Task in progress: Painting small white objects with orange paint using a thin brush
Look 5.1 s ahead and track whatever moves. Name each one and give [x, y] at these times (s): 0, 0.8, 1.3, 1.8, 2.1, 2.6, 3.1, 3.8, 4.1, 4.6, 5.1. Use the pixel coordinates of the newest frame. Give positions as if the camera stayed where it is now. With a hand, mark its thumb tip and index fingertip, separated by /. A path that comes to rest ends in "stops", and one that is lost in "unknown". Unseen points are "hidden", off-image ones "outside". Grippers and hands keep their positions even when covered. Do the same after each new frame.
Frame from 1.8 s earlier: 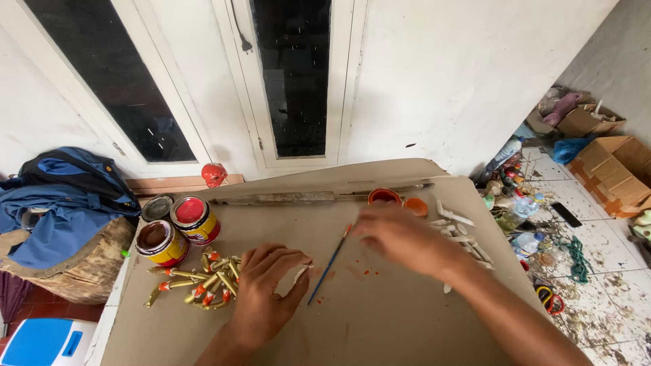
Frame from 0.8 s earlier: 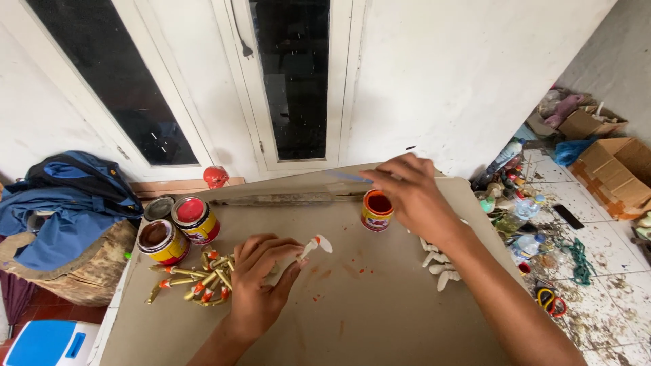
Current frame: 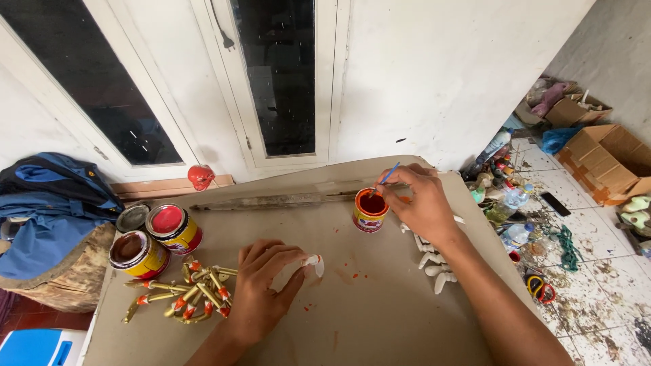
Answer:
thin blue paintbrush: [384, 180] [420, 185] [362, 239] [364, 252] [365, 252] [365, 251] [363, 253] [363, 256] [362, 256] [362, 263] [364, 262]
small white figurine limb: [310, 261] [312, 269] [308, 267] [310, 268] [309, 268] [310, 269] [311, 270] [309, 277] [308, 278] [305, 280] [306, 284]
left hand: [308, 266]/[307, 258] [310, 266]/[307, 259] [297, 261]/[300, 245] [298, 261]/[301, 247] [297, 260]/[301, 248] [300, 262]/[302, 249] [301, 262]/[300, 254] [302, 264]/[297, 262] [303, 263]/[296, 265] [305, 266]/[294, 265] [306, 268]/[293, 271]
right hand: [380, 188]/[382, 185] [414, 188]/[420, 186] [352, 260]/[357, 254] [345, 271]/[358, 267] [345, 270]/[359, 265] [345, 269]/[358, 265] [343, 269]/[359, 267] [342, 272]/[358, 270] [341, 272]/[359, 269] [340, 282]/[356, 278] [341, 280]/[357, 278]

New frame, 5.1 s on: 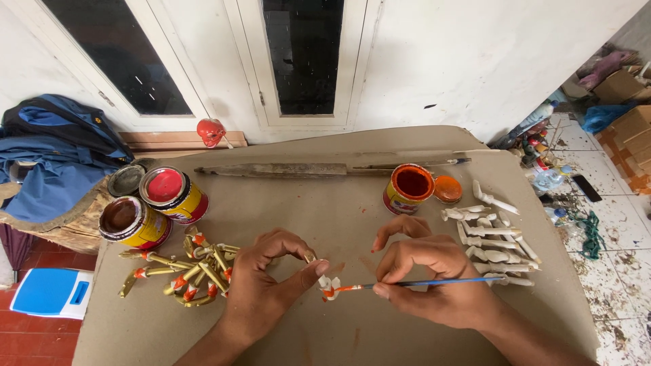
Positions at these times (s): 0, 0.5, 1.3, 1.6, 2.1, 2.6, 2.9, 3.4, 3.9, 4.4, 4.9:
thin blue paintbrush: [417, 283] [413, 287] [418, 276] [416, 279] [415, 285] [412, 290] [419, 285] [423, 275] [428, 273] [423, 279] [426, 279]
small white figurine limb: [325, 283] [327, 280] [327, 278] [326, 277] [324, 279] [324, 278] [328, 274] stops
left hand: [327, 263]/[311, 266] [326, 262]/[313, 264] [325, 262]/[313, 262] [324, 260]/[312, 261] [325, 262]/[309, 262] [324, 262]/[310, 261] [321, 259]/[319, 259] [318, 258]/[322, 254] [315, 257]/[324, 249] [312, 258]/[325, 254] [313, 259]/[325, 256]
right hand: [373, 288]/[396, 289] [369, 290]/[393, 291] [375, 280]/[398, 284] [374, 280]/[397, 285] [371, 286]/[394, 289] [368, 295]/[388, 296] [372, 290]/[395, 292] [375, 275]/[402, 278] [383, 274]/[406, 279] stops

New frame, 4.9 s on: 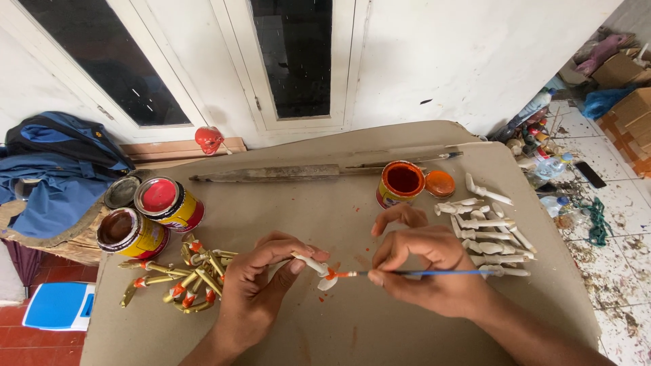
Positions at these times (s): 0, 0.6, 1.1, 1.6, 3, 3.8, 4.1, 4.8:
thin blue paintbrush: [413, 273] [420, 270] [416, 282] [422, 246] [418, 241] [423, 244] [471, 211] [544, 151]
small white figurine limb: [322, 270] [325, 272] [320, 278] [302, 274] [233, 198] [232, 199] [231, 197] [227, 191]
left hand: [303, 260]/[314, 256] [309, 262]/[309, 256] [313, 265]/[301, 267] [309, 259]/[294, 245] [231, 177]/[229, 166] [228, 174]/[228, 164] [230, 169]/[233, 159] [457, 196]/[457, 196]
right hand: [369, 275]/[393, 277] [374, 269]/[400, 273] [368, 285]/[397, 285] [380, 238]/[396, 246] [382, 234]/[399, 240] [385, 236]/[406, 244] [427, 194]/[440, 201] [525, 143]/[518, 136]

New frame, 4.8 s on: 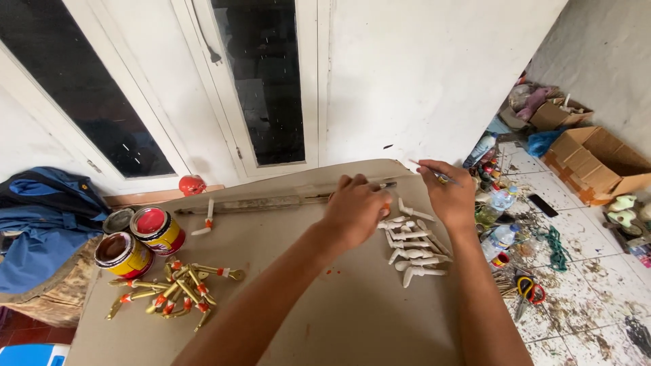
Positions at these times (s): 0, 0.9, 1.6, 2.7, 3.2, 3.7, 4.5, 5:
thin blue paintbrush: [435, 173] [469, 165] [361, 181] [363, 192] [352, 211] [343, 222] [341, 224] [356, 207]
small white figurine limb: [412, 211] hidden [298, 207] [286, 246] [287, 250] stops
open can of orange paint: [342, 204] [342, 204] [341, 210] [334, 254] stops
left hand: [383, 210]/[384, 210] [417, 211]/[423, 211] [300, 194]/[297, 192] [281, 242]/[283, 239] [281, 244]/[282, 241] [286, 247]/[286, 246] stops
right hand: [422, 167]/[418, 164] [459, 159]/[451, 154] [342, 222]/[344, 173] [347, 199]/[323, 197] [336, 225]/[342, 222] [326, 232]/[336, 230] [324, 235]/[333, 234] [338, 216]/[346, 215]

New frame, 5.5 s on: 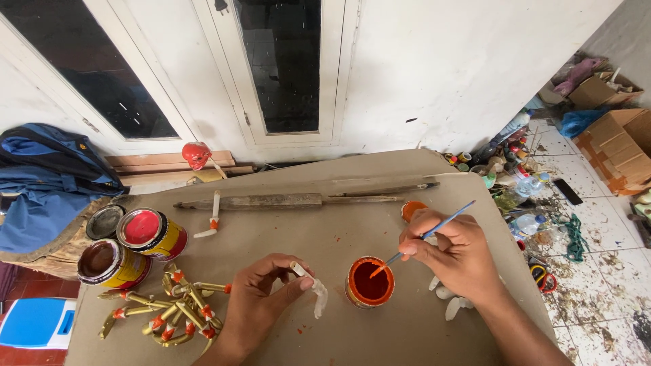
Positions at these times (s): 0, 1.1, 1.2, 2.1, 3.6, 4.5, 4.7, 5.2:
thin blue paintbrush: [423, 238] [426, 237] [422, 241] [421, 246] [423, 244] [431, 237] [429, 257] [409, 295]
right hand: [403, 244]/[405, 247] [420, 237]/[408, 245] [411, 243]/[410, 252] [397, 257]/[403, 256] [403, 249]/[406, 257] [404, 257]/[422, 245] [394, 267]/[417, 259] [362, 303]/[382, 296]

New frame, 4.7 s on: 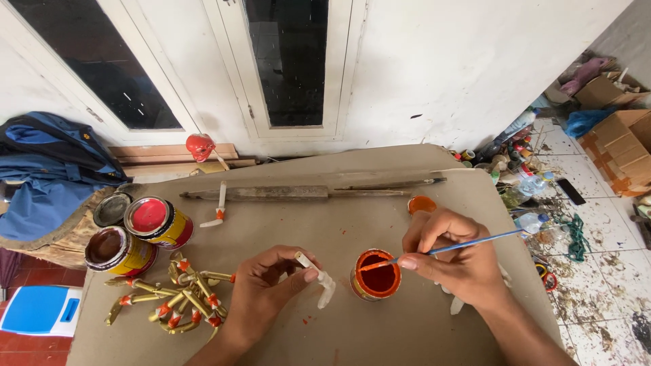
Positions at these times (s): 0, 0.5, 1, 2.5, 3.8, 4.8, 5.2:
thin blue paintbrush: [439, 250] [419, 287] [409, 294] [412, 285] [415, 286] stops
small white figurine limb: [321, 277] [320, 279] [321, 279] [322, 279] [325, 285] [327, 293] [328, 299]
left hand: [315, 273]/[313, 267] [314, 272]/[307, 269] [315, 274]/[312, 268] [313, 277]/[312, 271] [312, 278]/[323, 264] [312, 282]/[327, 272] [314, 285]/[328, 278]
right hand: [403, 260]/[426, 252] [371, 295]/[392, 288] [364, 297]/[388, 297] [369, 290]/[393, 290] [372, 289]/[393, 290] [373, 294]/[397, 295] [374, 298]/[396, 296]

